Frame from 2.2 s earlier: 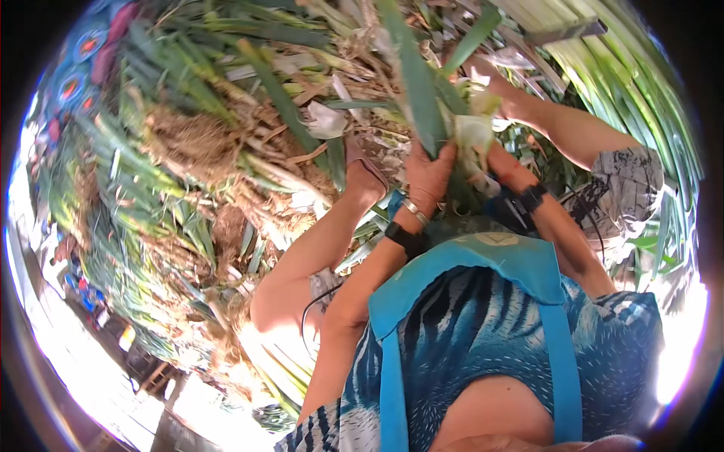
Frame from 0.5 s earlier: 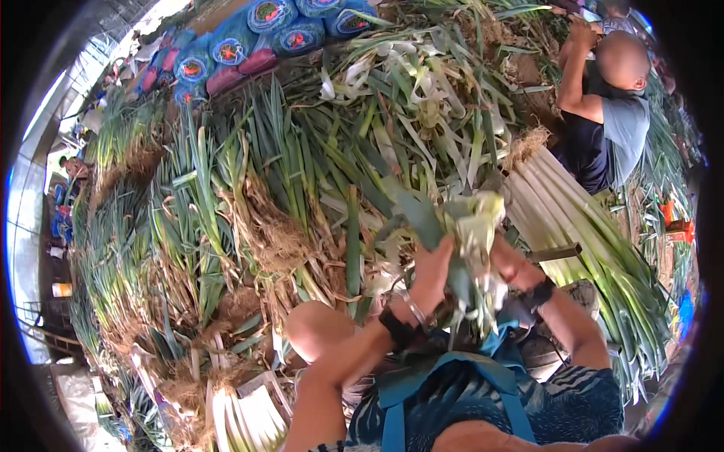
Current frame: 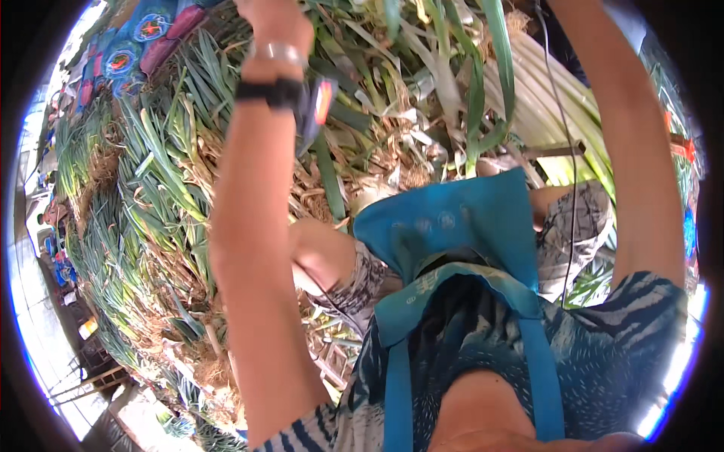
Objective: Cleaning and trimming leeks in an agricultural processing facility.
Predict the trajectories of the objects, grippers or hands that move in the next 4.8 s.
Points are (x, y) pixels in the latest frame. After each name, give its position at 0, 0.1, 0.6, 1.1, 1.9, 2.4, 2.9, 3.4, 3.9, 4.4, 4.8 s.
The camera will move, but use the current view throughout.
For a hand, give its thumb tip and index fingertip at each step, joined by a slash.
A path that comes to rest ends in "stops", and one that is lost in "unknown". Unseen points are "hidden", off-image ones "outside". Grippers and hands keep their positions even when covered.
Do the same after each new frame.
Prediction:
knife with reddish handle: hidden hidden hidden hidden hidden hidden (415, 188) (442, 195) (402, 206) stops
loose green leek leaf: hidden (483, 144) (483, 144) (483, 144) (483, 144) (483, 144) (483, 144) (483, 144) (477, 150) (385, 195) hidden
left hand: outside (295, 69)/(296, 69) (265, 128)/(272, 111) (257, 156)/(265, 127) (271, 180)/(280, 145) (272, 221)/(277, 186) (270, 219)/(282, 184) (296, 203)/(312, 172) (314, 191)/(332, 161) (321, 182)/(335, 152) (319, 189)/(332, 157)
right hand: outside (415, 27)/(406, 22) (407, 158)/(402, 151) (430, 137)/(423, 131) (460, 157)/(465, 158) (455, 175)/(457, 162) (446, 210)/(454, 211) (461, 209)/(466, 206) (481, 145)/(484, 143) (376, 178)/(384, 171) (446, 172)/(449, 165)

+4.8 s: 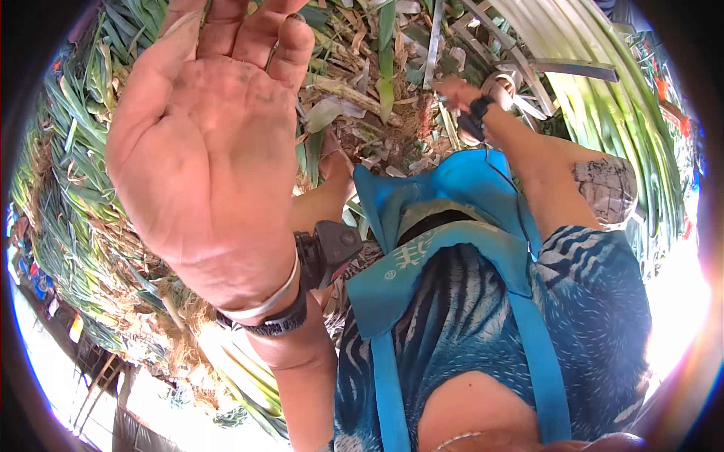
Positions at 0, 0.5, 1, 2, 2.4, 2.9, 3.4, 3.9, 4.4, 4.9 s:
knife with reddish handle: (431, 68) (433, 66) (477, 88) (454, 90) stops
long leek with roots: hidden hidden hidden (215, 9) (327, 44) outside outside hidden outside (329, 169)
withered outer leek leaf: hidden hidden hidden hidden hidden hidden (366, 42) outside hidden hidden
left hand: (196, 43)/outside (174, 56)/outside (145, 48)/outside (139, 102)/(141, 47) (160, 59)/(180, 21) (349, 2)/(370, 10) (475, 48)/(487, 61) (231, 2)/outside outside outside
right hand: (428, 79)/(430, 72) (422, 105)/(423, 117) (460, 107)/(470, 108) (374, 63)/(388, 59) (408, 102)/(399, 99) (552, 208)/(552, 178) (516, 151)/(508, 133) (512, 111)/(489, 98) (491, 189)/(485, 150) (384, 62)/(370, 29)

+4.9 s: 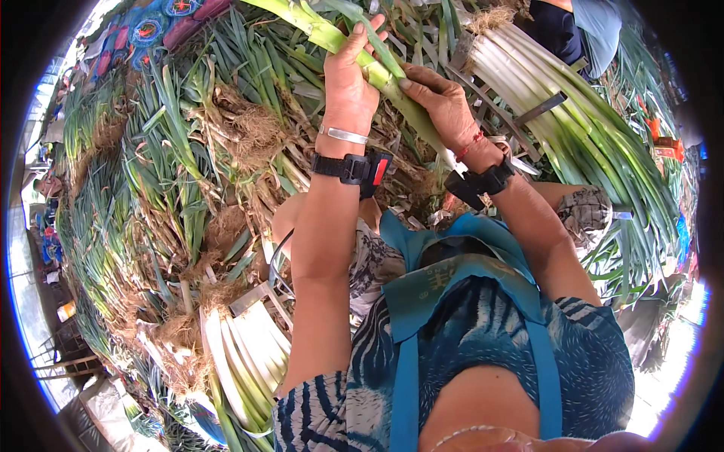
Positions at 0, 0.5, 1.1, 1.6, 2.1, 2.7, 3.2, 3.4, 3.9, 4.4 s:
long leek with roots: (382, 79) (353, 78) (340, 117) (348, 118) (311, 115) (373, 87) (352, 103) (369, 76) (359, 79) (364, 86)
green outer leek leaf with sheath: (382, 51) (488, 62) (382, 211) (449, 230) (518, 263) hidden hidden hidden hidden hidden
left hand: (359, 26)/(365, 19) (260, 9)/(291, 14) (266, 21)/(294, 23) (262, 34)/(282, 52) (213, 62)/(233, 74) (336, 21)/(359, 22) (295, 27)/(308, 35) (288, 22)/(309, 17) (297, 11)/outside (311, 13)/outside
right hand: (404, 84)/(399, 75) (499, 85)/(484, 83) (441, 214)/(433, 205) (481, 211)/(486, 206) (557, 254)/(561, 252) (373, 103)/(376, 108) (416, 195)/(404, 184) (429, 159)/(426, 124) (395, 112)/(388, 81) (364, 101)/(374, 76)

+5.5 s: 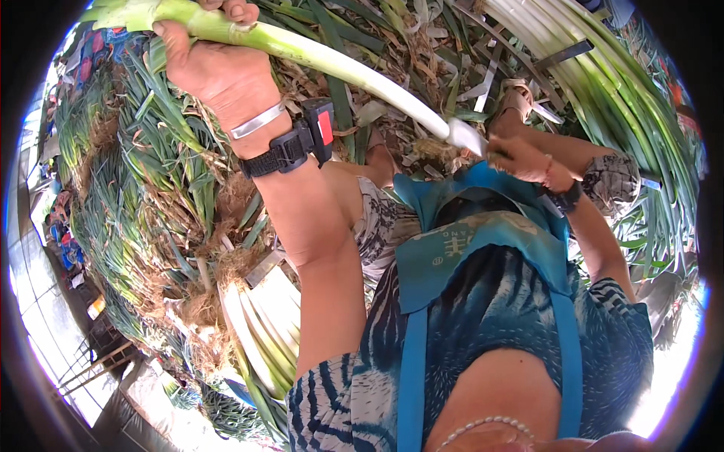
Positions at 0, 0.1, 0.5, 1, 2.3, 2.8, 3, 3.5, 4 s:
long leek with roots: (305, 52) (317, 53) (345, 24) (342, 30) (317, 50) (307, 3) outside (584, 7) hidden
thin pale leek peel: (467, 138) (488, 148) hidden hidden hidden hidden hidden hidden hidden
left hand: (152, 25)/outside (172, 10)/outside outside outside (152, 34)/(194, 26) (164, 60)/(192, 43) (227, 10)/outside outside outside
right hand: (491, 162)/(490, 155) (501, 177)/(503, 173) (403, 51)/(397, 17) (378, 59)/(382, 44) (468, 109)/(465, 103) (465, 127)/(459, 105) (383, 16)/outside unknown

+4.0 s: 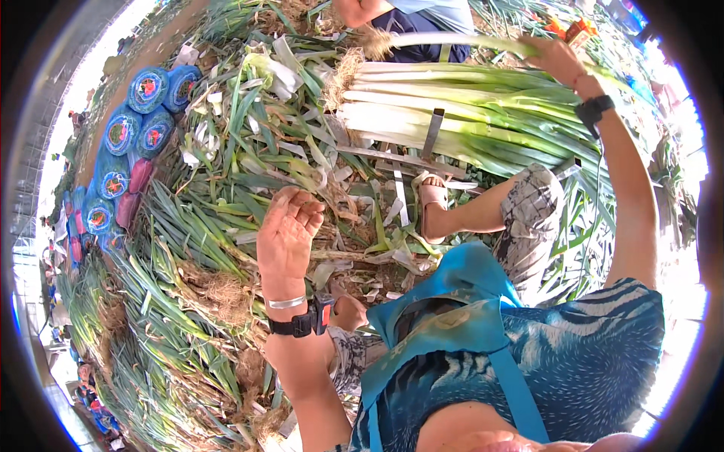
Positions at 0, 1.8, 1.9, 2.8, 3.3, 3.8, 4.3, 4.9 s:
long leek with roots: (509, 45) (355, 147) (360, 155) (448, 73) (466, 58) (465, 65) (458, 68) (458, 68)
long green leek leaf: hidden hidden hidden hidden (504, 116) (504, 120) (525, 125) (546, 152)
left hand: (281, 199)/(294, 190) (432, 168)/(437, 117) (432, 177)/(443, 130) (321, 184)/(311, 166) (325, 185)/(326, 176) (360, 200)/(365, 193) (376, 204)/(379, 196) (384, 209)/(386, 202)
right hand: (529, 56)/(519, 35) (445, 168)/(440, 137) (451, 174)/(439, 139) unknown

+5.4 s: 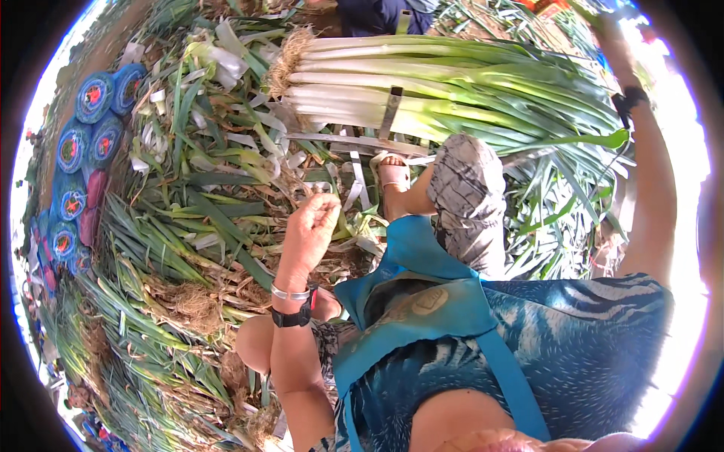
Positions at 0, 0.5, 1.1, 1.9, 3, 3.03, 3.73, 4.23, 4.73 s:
left hand: (337, 209)/(337, 203) (354, 214)/(355, 209) (343, 233)/(342, 225) (360, 232)/(356, 223) (318, 127)/(313, 98) (322, 120)/(319, 92) (326, 98)/(335, 87) (327, 125)/(322, 91) (207, 211)/(207, 185)
right hand: (594, 26)/(596, 19) (640, 63)/(645, 52) (453, 65)/(444, 48) (455, 79)/(438, 61) (432, 102)/(425, 87) (432, 103)/(425, 88) (430, 109)/(418, 91) (419, 108)/(411, 94) (507, 167)/(500, 164)

